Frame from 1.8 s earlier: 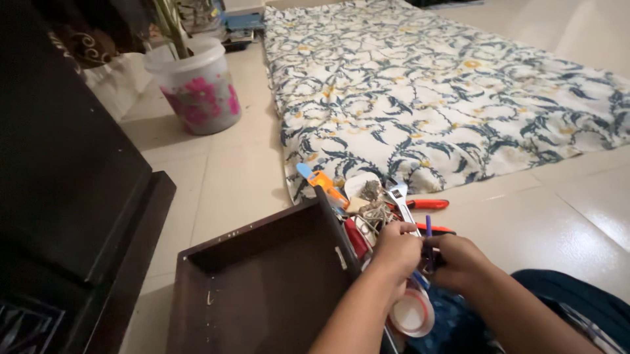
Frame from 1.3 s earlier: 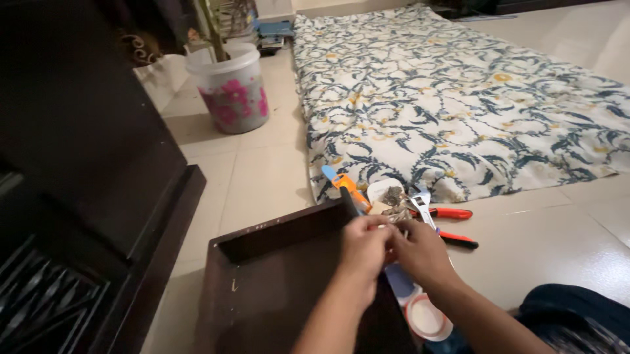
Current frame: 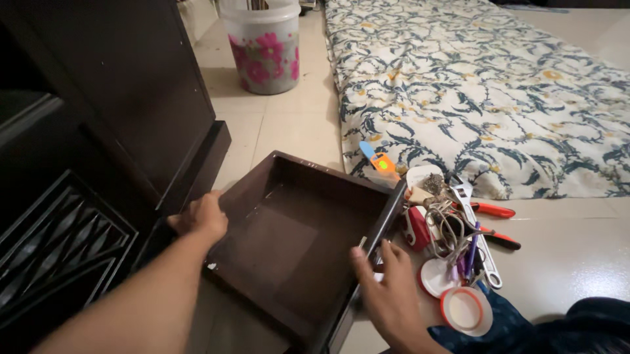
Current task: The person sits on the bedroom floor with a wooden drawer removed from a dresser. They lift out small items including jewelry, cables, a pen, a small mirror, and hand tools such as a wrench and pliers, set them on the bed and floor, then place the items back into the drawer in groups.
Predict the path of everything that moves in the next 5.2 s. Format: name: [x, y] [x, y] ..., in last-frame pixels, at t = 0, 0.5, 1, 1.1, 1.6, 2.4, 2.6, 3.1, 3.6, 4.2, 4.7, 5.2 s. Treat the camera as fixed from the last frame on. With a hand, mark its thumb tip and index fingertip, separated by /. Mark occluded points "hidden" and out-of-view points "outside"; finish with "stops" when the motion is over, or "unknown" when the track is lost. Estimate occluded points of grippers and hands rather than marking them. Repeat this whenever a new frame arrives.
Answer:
dark wooden drawer: [293, 246] [290, 241] [295, 244] [302, 251] [281, 256] [348, 283] [350, 280] [357, 273] stops
silver adjustable wrench: [476, 234] [476, 234] [476, 234] [476, 234] [476, 234] [476, 234] [476, 234] [478, 221] [495, 223] [499, 216] [431, 210] [305, 284]
white paper sheet: [378, 276] [391, 281] [405, 278] [413, 282] [414, 287] hidden hidden hidden hidden hidden hidden hidden
left hand: [225, 212]/[223, 189] [399, 233]/[370, 223] [389, 262]/[386, 248] [387, 274]/[386, 258] [302, 335]/[322, 302] outside outside/[406, 353] [313, 265]/[306, 239] [320, 250]/[306, 242] [310, 259]/[298, 259] [291, 251]/[290, 245] [291, 263]/[292, 256]
right hand: [360, 260]/[376, 243] [381, 306]/[408, 251] [427, 281]/[424, 268] [424, 278]/[424, 268] [432, 282]/[433, 268] [419, 271]/[427, 270] [421, 267]/[425, 261] [484, 245]/[501, 240] [479, 223]/[473, 228] [502, 216]/[497, 221] [438, 244]/[418, 229] [303, 291]/[295, 285]

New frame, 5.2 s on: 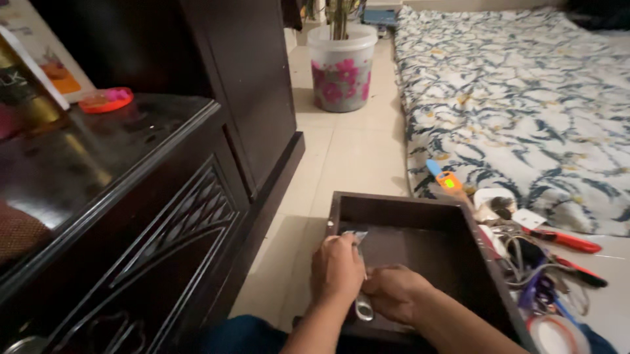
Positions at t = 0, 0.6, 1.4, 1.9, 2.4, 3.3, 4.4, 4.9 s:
silver adjustable wrench: [360, 275] [349, 251] [350, 282] stops
orange and black pliers: [563, 248] [563, 248] [563, 248] [556, 247] [549, 259] [483, 204] [435, 248] [396, 259]
tangled white cable: [520, 258] [520, 258] [520, 258] [520, 258] [520, 258] [520, 258] [521, 275] [524, 269]
left hand: [354, 247]/[355, 242] [355, 262]/[356, 261] [444, 241]/[443, 245] [460, 250]/[460, 254] [456, 254]/[455, 256] [470, 207]/[460, 201] [435, 219]/[428, 227] [377, 230]/[395, 243]
right hand: [359, 279]/[352, 273] [359, 291]/[357, 294] [511, 236]/[508, 226] [549, 272]/[557, 255] [555, 260]/[554, 266] [536, 222]/[523, 210] [544, 271]/[547, 265] [403, 279]/[397, 271]

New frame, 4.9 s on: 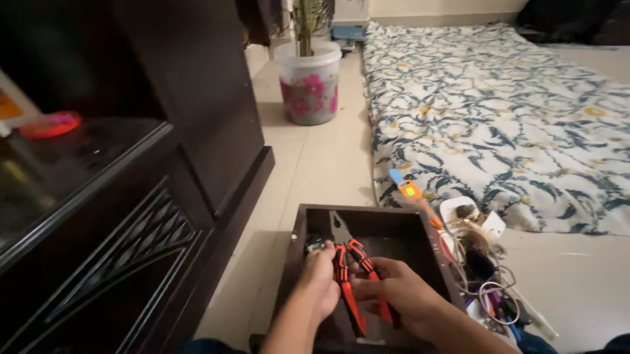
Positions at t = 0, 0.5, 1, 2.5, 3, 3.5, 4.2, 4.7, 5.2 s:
orange and black pliers: [354, 265] [338, 265] [322, 263] stops
red and white plug-in device: [443, 242] [443, 242] [443, 242] [443, 242] [443, 242] [443, 242] [445, 239] [447, 236] [462, 215]
tangled white cable: [472, 270] [472, 270] [472, 270] hidden hidden [475, 271] hidden hidden [486, 259]
left hand: [332, 237]/[350, 249] [319, 258]/[318, 244] [311, 267]/[307, 241] [428, 268]/[423, 269] [421, 254]/[419, 256] [417, 254]/[417, 257] [414, 242]/[417, 246] [416, 234]/[418, 239] [412, 237]/[417, 242]
right hand: [354, 284]/[350, 276] [347, 271]/[333, 266] [326, 280]/[317, 270] [463, 255]/[460, 245] [443, 232]/[452, 235] [461, 221]/[465, 229] [448, 251]/[454, 231] [437, 247]/[454, 249] [479, 216]/[486, 224]

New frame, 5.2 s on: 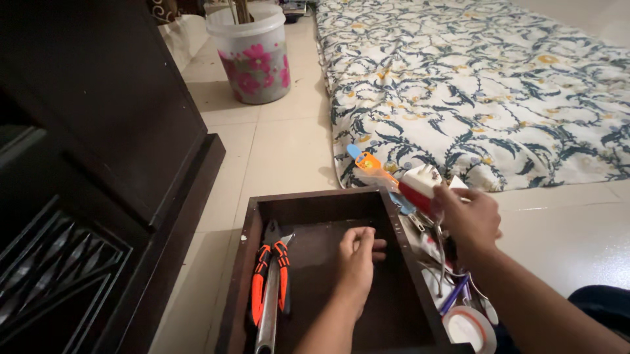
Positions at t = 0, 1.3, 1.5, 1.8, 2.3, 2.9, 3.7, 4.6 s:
red and white plug-in device: [421, 190] [350, 219] [351, 216] [349, 215] [353, 211] [357, 218] [357, 227] [357, 227]
orange tester screwdriver in packaging: [380, 172] [380, 172] [380, 172] [380, 172] [379, 164] [406, 163] [313, 254] [281, 279]
left hand: [369, 223]/[376, 226] [348, 222]/[335, 230] [347, 223]/[339, 226] [341, 223]/[333, 222] [346, 214]/[339, 207] [344, 220]/[342, 215] [294, 258]/[291, 257] [249, 278]/[255, 267]
right hand: [439, 190]/[447, 196] [373, 233]/[365, 232] [369, 237]/[370, 235] [360, 228]/[360, 218] [401, 184]/[400, 177] [413, 183]/[428, 168] [344, 243]/[330, 228] [287, 302]/[289, 291]

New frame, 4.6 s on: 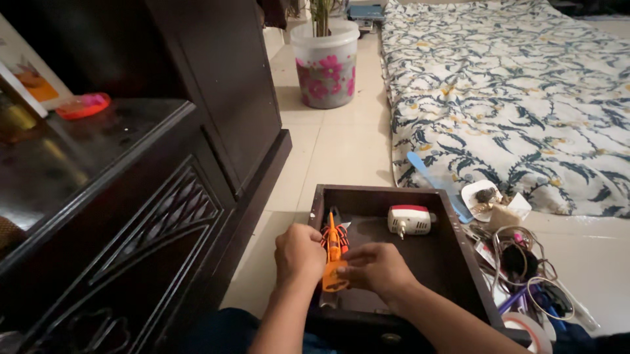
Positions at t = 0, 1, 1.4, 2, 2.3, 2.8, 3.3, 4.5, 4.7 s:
orange tester screwdriver in packaging: [334, 256] [318, 271] stops
thin gold bangles: hidden hidden hidden hidden hidden hidden [560, 260] [548, 252] [548, 265]
left hand: [314, 241]/[318, 234] [455, 232]/[450, 236] [509, 276]/[511, 274] [516, 301]/[516, 297] [510, 254]/[525, 238] [499, 248]/[506, 241] [506, 281]/[504, 276] [533, 245]/[529, 236] [563, 282]/[534, 254]
right hand: [343, 269]/[344, 262] [498, 249]/[498, 243] [560, 295]/[560, 286] [553, 305]/[547, 300] [549, 279]/[544, 270] [524, 300]/[517, 280] [572, 246]/[562, 246] [552, 247]/[544, 248] [554, 254]/[541, 247]

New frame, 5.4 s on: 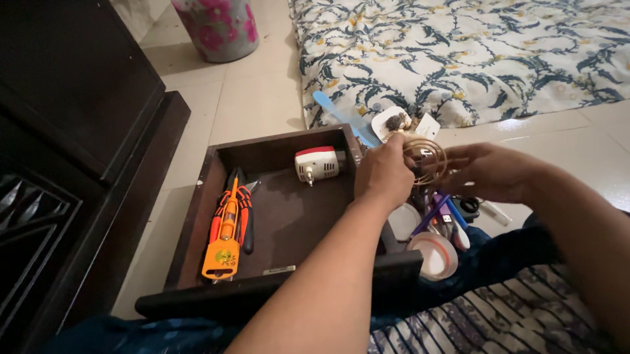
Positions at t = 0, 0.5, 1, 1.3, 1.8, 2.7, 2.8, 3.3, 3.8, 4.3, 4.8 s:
thin gold bangles: [424, 161] [419, 157] [419, 162] [418, 160] [403, 120] [396, 123] [399, 121] [376, 98] [385, 104] [381, 108] [370, 96]
small silver jewelry piece: hidden hidden hidden hidden hidden hidden [434, 141] [419, 136] [403, 132] [418, 135] [433, 137]
left hand: [400, 164]/[409, 154] [397, 162]/[398, 143] [399, 163]/[394, 144] [402, 156]/[401, 147] [391, 115]/[387, 110] [395, 121]/[388, 122] [390, 105]/[385, 107] [377, 100]/[374, 107] [386, 102]/[380, 112] [384, 115]/[385, 120] [373, 97]/[378, 101]
right hand: [444, 177]/[426, 166] [439, 171]/[429, 168] [452, 166]/[449, 167] [450, 156]/[445, 155] [420, 150]/[422, 138] [436, 138]/[441, 134] [429, 146]/[432, 137] [424, 143]/[423, 134] [419, 128]/[409, 130] [425, 148]/[419, 147] [428, 145]/[424, 140]

